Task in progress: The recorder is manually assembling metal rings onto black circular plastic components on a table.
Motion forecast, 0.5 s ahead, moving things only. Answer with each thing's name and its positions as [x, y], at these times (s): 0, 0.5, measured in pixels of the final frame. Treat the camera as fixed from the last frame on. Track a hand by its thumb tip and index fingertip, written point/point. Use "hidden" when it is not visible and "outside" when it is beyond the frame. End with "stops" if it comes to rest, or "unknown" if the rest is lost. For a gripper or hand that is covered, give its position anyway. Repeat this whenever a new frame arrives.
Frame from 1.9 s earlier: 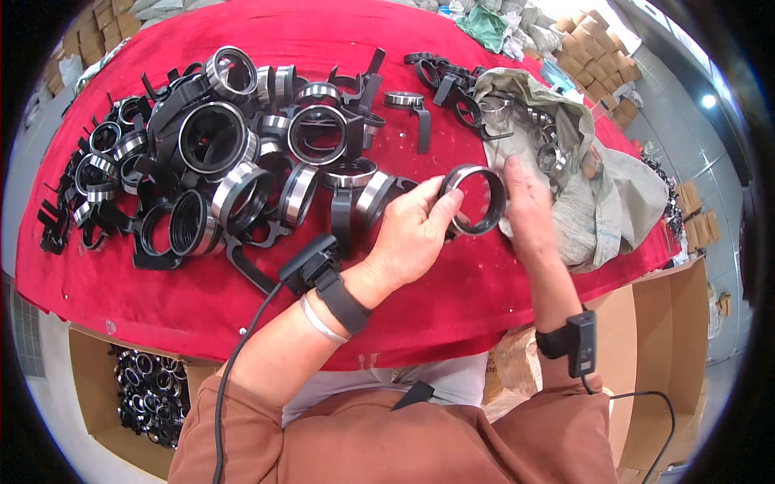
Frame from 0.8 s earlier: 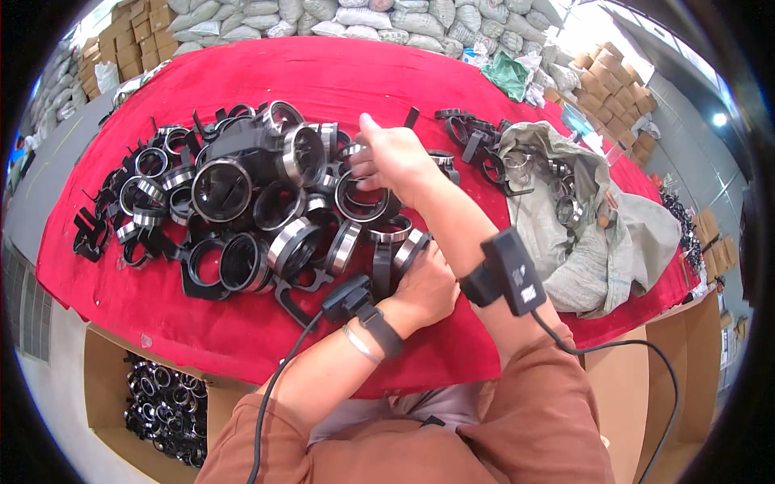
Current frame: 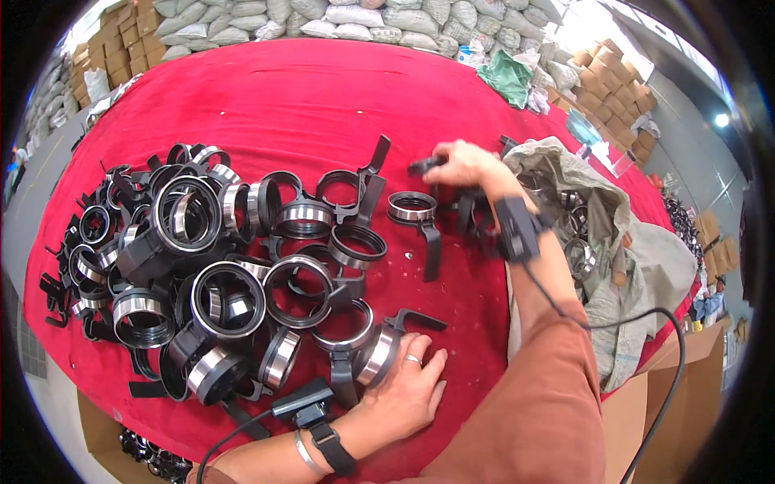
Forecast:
black plastic ring holder: [426, 165] [458, 225]
bunch of black plastic ring holders: [472, 208] [508, 274]
right hand: [432, 180]/[442, 162] [487, 146]/[494, 133]

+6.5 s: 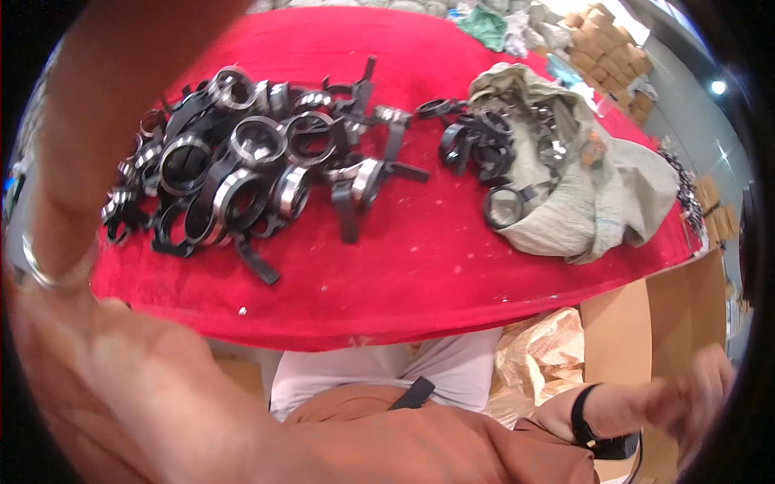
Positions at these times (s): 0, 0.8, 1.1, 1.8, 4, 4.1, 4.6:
black plastic ring holder: [504, 207] [504, 207] [504, 207] [490, 215] [464, 155] [469, 158] [474, 170]
silver metal ring: hidden hidden hidden [529, 186] [474, 220] [475, 220] [530, 208]
left hand: [124, 142]/[281, 9] [490, 247]/[504, 204] [487, 258]/[504, 221] [488, 249]/[474, 226] [471, 203]/[466, 187] [471, 207]/[466, 188] [479, 215]/[475, 180]

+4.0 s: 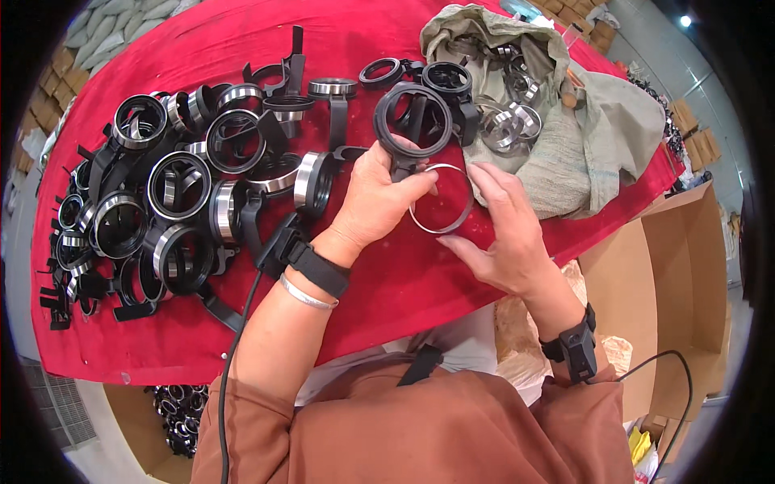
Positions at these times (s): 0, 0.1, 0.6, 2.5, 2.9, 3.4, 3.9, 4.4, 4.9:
black plastic ring holder: [413, 120] [420, 122] [430, 135] [314, 75] [301, 91] stops
silver metal ring: [441, 198] [441, 198] [510, 174] [311, 75] [301, 90] stops
black plastic ring holder: [380, 71] [380, 71] [380, 71] hidden [366, 68] [390, 42] [419, 131] [407, 129] [436, 145]
silver metal ring: hidden hidden hidden hidden hidden hidden hidden [511, 118] [500, 201]
left hand: [433, 176]/[422, 156] [434, 180]/[423, 158] [445, 189]/[433, 143] [434, 183]/[435, 136] [411, 159]/[387, 120] [419, 149]/[360, 95] [432, 186]/[423, 150] [443, 180]/[420, 150] [456, 182]/[446, 164]
right hand: [457, 239]/[471, 175] [451, 236]/[459, 169] [498, 209]/[525, 151] [342, 10]/[321, 51] [385, 79]/[383, 74] [429, 75]/[431, 61] [438, 140]/[435, 125] [518, 114]/[518, 115] [503, 172]/[501, 157]

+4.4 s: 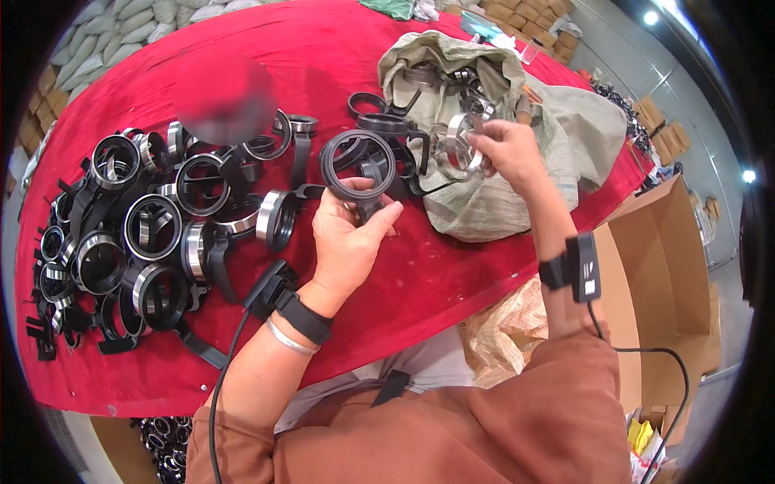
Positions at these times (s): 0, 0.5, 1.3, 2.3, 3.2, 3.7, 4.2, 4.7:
black plastic ring holder: [357, 165] [385, 177] [380, 172] [410, 199] [434, 110] [289, 101] stops
silver metal ring: [461, 143] [450, 225] [426, 209] [412, 198] [432, 108] [291, 97] stops
black plastic ring holder: hidden hidden hidden hidden hidden [417, 167] [340, 172] [352, 175]
left hand: [397, 210]/[373, 182] [408, 212]/[398, 195] [400, 216]/[395, 193] [417, 234]/[415, 195] [390, 212]/[366, 167] [397, 211]/[394, 201] [352, 174]/[377, 176] [391, 206]/[393, 189]
right hand: [472, 137]/[472, 138] [454, 197]/[452, 182] [415, 240]/[438, 164] [427, 224]/[416, 159] [449, 68]/[444, 113] [423, 144]/[429, 136] [379, 220]/[392, 207] [464, 160]/[466, 152]

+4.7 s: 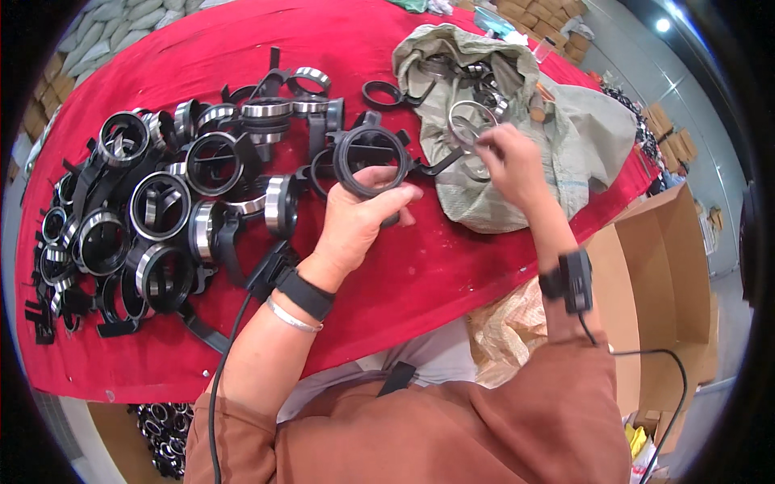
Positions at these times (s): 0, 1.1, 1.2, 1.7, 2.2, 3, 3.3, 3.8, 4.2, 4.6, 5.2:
black plastic ring holder: [371, 161] [381, 170] [381, 166] [403, 179] [418, 191] [442, 218] [436, 187] [318, 95] stops
silver metal ring: [472, 125] [437, 210] [436, 213] [449, 221] [422, 191] [442, 215] [436, 185] [320, 95] stops
silver metal ring: hidden hidden hidden hidden hidden hidden hidden hidden hidden [465, 128] [456, 189]
left hand: [408, 193]/[410, 177] [415, 205]/[424, 193] [413, 201]/[420, 191] [403, 175]/[425, 183] [386, 160]/[433, 177] [434, 193]/[431, 216] [419, 188]/[409, 194] [376, 186]/[387, 193] [364, 158]/[397, 181] [387, 186]/[396, 176] [404, 182]/[402, 169]
right hand: [479, 154]/[481, 146] [434, 238]/[472, 184] [444, 244]/[471, 182] [463, 244]/[462, 184] [424, 223]/[444, 159] [458, 147]/[449, 179] [455, 112]/[453, 146] [355, 123]/[370, 114] [414, 195]/[409, 185] [458, 144]/[480, 114] [441, 229]/[466, 152]

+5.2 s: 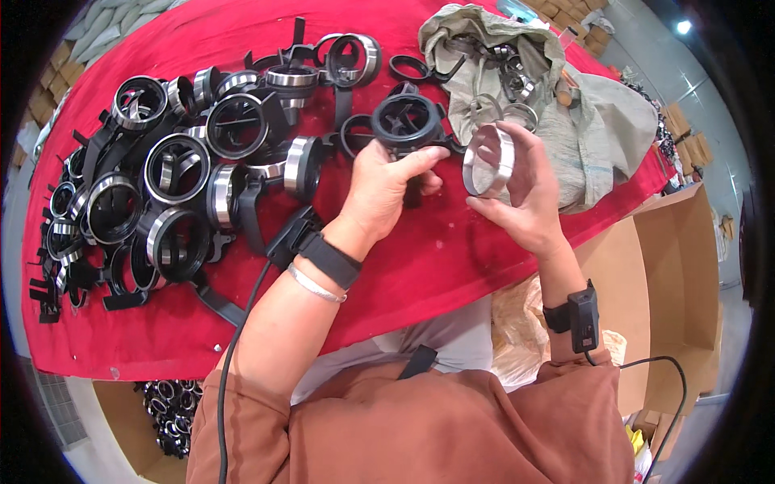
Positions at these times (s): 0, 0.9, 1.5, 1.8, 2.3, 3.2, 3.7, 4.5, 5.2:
black plastic ring holder: [406, 122] [418, 133] [448, 141] [449, 147] [443, 143] [430, 135] [237, 79] stops
silver metal ring: [488, 161] [457, 174] [452, 141] [452, 147] [443, 143] [429, 135] [235, 79] stops
silver metal ring: hidden hidden hidden hidden hidden hidden hidden [492, 123] [468, 190]
left hand: [434, 151]/[431, 139] [435, 150]/[440, 150] [419, 132]/[454, 147] [427, 130]/[460, 145] [412, 123]/[431, 149] [400, 120]/[425, 143] [429, 167]/[415, 184] [407, 133]/[434, 143] [439, 161]/[441, 154]
right hand: [472, 201]/[498, 124] [464, 200]/[467, 132] [453, 166]/[468, 106] [455, 176]/[464, 111] [475, 93]/[455, 141] [456, 87]/[460, 129] [425, 77]/[436, 81] [479, 141]/[489, 134] [480, 160]/[470, 163]

